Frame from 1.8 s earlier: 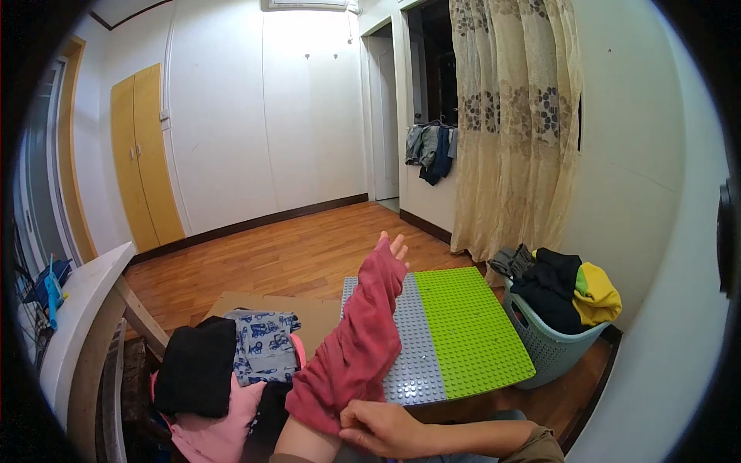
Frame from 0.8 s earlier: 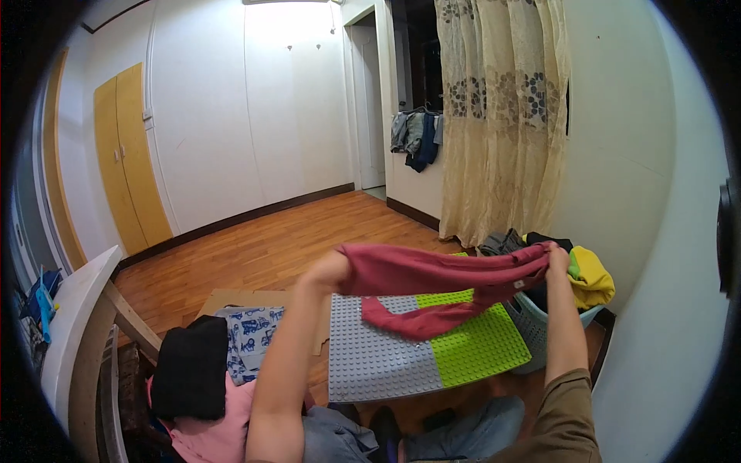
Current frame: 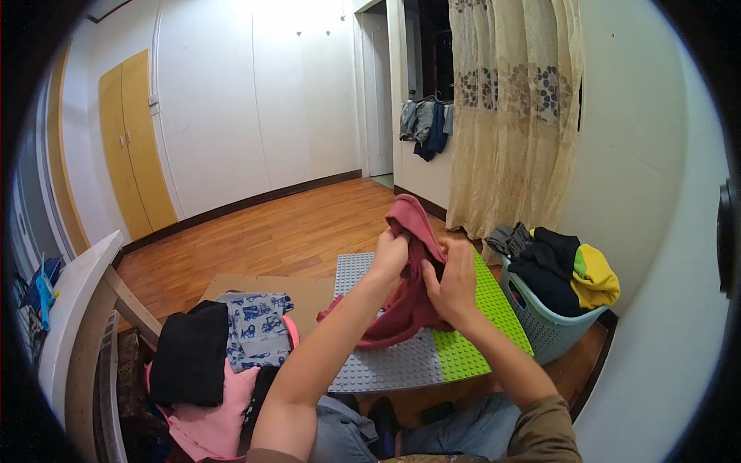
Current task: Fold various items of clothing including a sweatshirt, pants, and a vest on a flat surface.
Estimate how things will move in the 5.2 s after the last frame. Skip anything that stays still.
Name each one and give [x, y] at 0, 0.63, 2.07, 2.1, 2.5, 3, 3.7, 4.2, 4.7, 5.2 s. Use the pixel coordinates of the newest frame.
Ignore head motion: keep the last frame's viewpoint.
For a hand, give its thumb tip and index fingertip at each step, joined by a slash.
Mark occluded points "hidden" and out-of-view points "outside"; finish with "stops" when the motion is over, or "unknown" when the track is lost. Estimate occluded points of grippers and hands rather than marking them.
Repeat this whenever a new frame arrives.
dark red pants: [405, 284] [429, 292] [361, 293] [361, 295] [340, 332] [351, 301] [461, 325] [513, 350] [473, 346] [429, 314]
left hand: [411, 229]/[417, 225] [422, 244]/[430, 234] [403, 185]/[413, 183] [404, 174]/[414, 172] [363, 288]/[375, 280] [377, 206]/[388, 204] [460, 387]/[458, 376] [382, 420]/[432, 373] [426, 311]/[427, 306] [381, 221]/[365, 209]
right hand: [431, 261]/[443, 242] [447, 222]/[444, 218] [363, 346]/[355, 333] [356, 358]/[349, 344] [339, 447]/[335, 430] [366, 313]/[359, 303] [547, 235]/[543, 235] [539, 240]/[536, 250] [541, 285]/[524, 290] [516, 240]/[504, 230]

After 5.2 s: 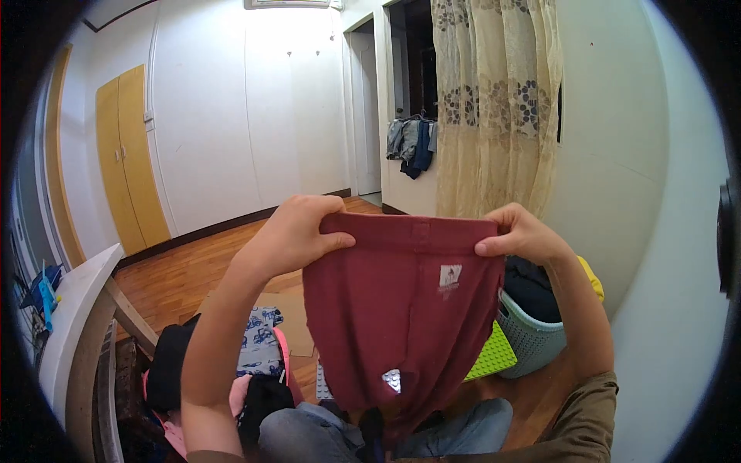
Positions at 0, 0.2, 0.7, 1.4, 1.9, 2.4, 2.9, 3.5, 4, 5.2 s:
dark red pants: [399, 318] [406, 297] [410, 200] [407, 243] [404, 260] [406, 246] [460, 250] [465, 266] [400, 337] [403, 346]
left hand: [353, 237]/[339, 226] [338, 213]/[328, 201] [339, 48]/[335, 42] [342, 55]/[315, 62] [316, 55]/[350, 61] [372, 59]/[412, 80] [424, 266]/[422, 250] [406, 275]/[392, 277] [366, 298]/[363, 288] [397, 412]/[386, 414]
right hand: [479, 249]/[469, 240] [470, 220]/[471, 217] [507, 68]/[497, 58] [521, 66]/[503, 59] [430, 83]/[416, 70] [455, 77]/[452, 60] [508, 87]/[516, 67] [547, 121]/[555, 107] [386, 269]/[390, 253] [440, 407]/[441, 396]

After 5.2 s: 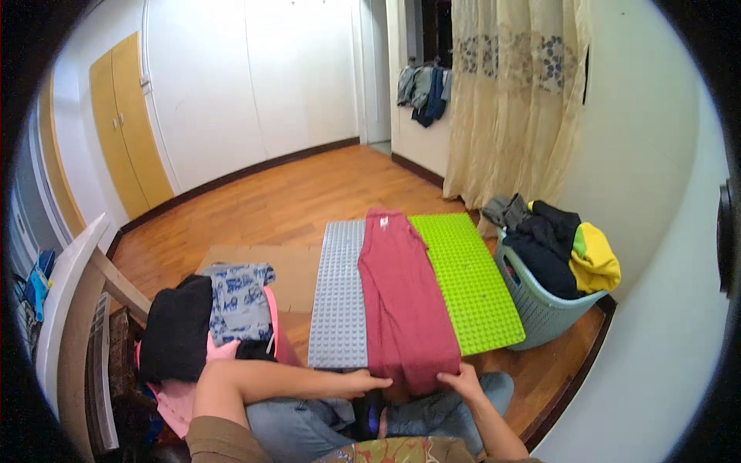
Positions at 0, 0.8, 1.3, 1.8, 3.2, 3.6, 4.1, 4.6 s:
dark red pants: [403, 307] [400, 311] [402, 311] [396, 274] [394, 262] [392, 266] [394, 290] [391, 312]
left hand: [391, 381]/[381, 380] [403, 401]/[416, 396] [402, 405]/[414, 409] [384, 305]/[406, 321] [384, 244]/[392, 254] [379, 301]/[371, 293] [388, 362]/[392, 330] [387, 390]/[388, 382]
right hand: [438, 377]/[439, 364] [427, 400]/[425, 393] [431, 393]/[430, 377] [449, 314]/[426, 308] [408, 295]/[416, 292] [415, 305]/[422, 285] [425, 361]/[423, 338] [449, 374]/[444, 366]

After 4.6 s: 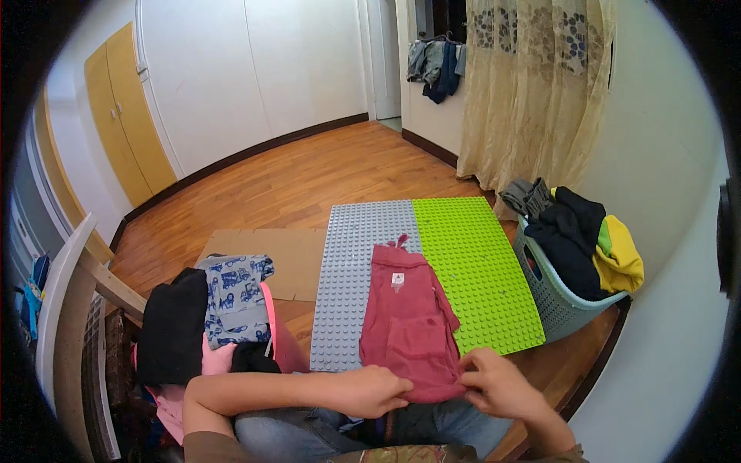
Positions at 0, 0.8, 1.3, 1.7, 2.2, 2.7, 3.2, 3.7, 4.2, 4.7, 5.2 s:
dark red pants: [409, 324] [406, 293] [412, 292] [529, 180] [565, 223] [580, 228] stops
grey pants with blue truck print: [236, 299] [236, 299] [236, 299] [236, 299] [236, 299] [236, 299] [231, 297] [347, 184] [455, 204] [500, 181] [452, 196]
left hand: [399, 403]/[401, 394] [398, 267]/[381, 253] [411, 252]/[409, 235] [403, 223]/[397, 201] [395, 255]/[397, 244] [245, 286]/[234, 276] [247, 306]/[243, 292] outside outside outside outside/[389, 18]
right hand: [467, 389]/[462, 380] [416, 265]/[427, 259] [411, 264]/[404, 239] [540, 166]/[541, 162] [598, 255]/[602, 258] [593, 266]/[596, 264] [490, 299]/[491, 288] [328, 157]/[345, 83] [474, 114]/[475, 77] unknown

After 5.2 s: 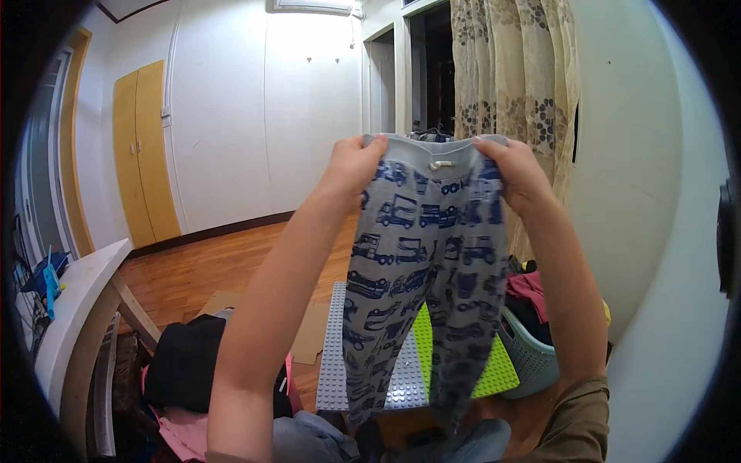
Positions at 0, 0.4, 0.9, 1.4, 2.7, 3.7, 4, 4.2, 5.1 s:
grey pants with blue truck print: [426, 266] [425, 276] [407, 266] [396, 275] [395, 324] [401, 339] [400, 332] [400, 325] [409, 336]
left hand: [386, 135]/[393, 150] [397, 122]/[415, 138] [377, 119]/[373, 114] [370, 166]/[359, 155] [396, 395]/[394, 375] [390, 337]/[394, 328] [392, 342]/[399, 327] [397, 347]/[408, 331] [399, 349]/[409, 348]
right hand: [473, 140]/[468, 148] [426, 139]/[429, 143] [473, 274]/[463, 266] [427, 233]/[433, 227] [415, 390]/[404, 373] [414, 328]/[414, 316] [401, 340]/[417, 321] [391, 375]/[396, 344] [421, 311]/[416, 307]

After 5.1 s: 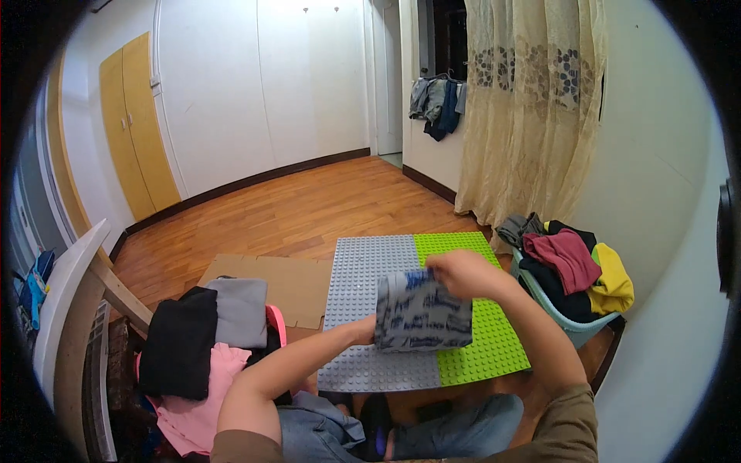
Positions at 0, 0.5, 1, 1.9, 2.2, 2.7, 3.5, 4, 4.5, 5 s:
grey pants with blue truck print: [423, 310] [417, 303] [412, 305] [429, 347] [430, 359] [429, 347] [435, 379] [528, 297] [595, 291] [595, 285]
left hand: [409, 320]/[421, 316] [397, 314]/[400, 313] [395, 290]/[388, 293] [388, 376]/[407, 349] [390, 385]/[413, 379] [411, 337]/[403, 336] [415, 372]/[412, 357] [436, 387]/[455, 366] [417, 406]/[433, 390] [413, 374]/[415, 361]
right hand: [436, 278]/[431, 273] [400, 295]/[406, 276] [429, 284]/[436, 285] [445, 381]/[445, 365] [448, 391]/[440, 375] [445, 333]/[456, 331] [447, 372]/[443, 353] [552, 318]/[543, 303] [586, 309]/[580, 296] [590, 309]/[592, 298]

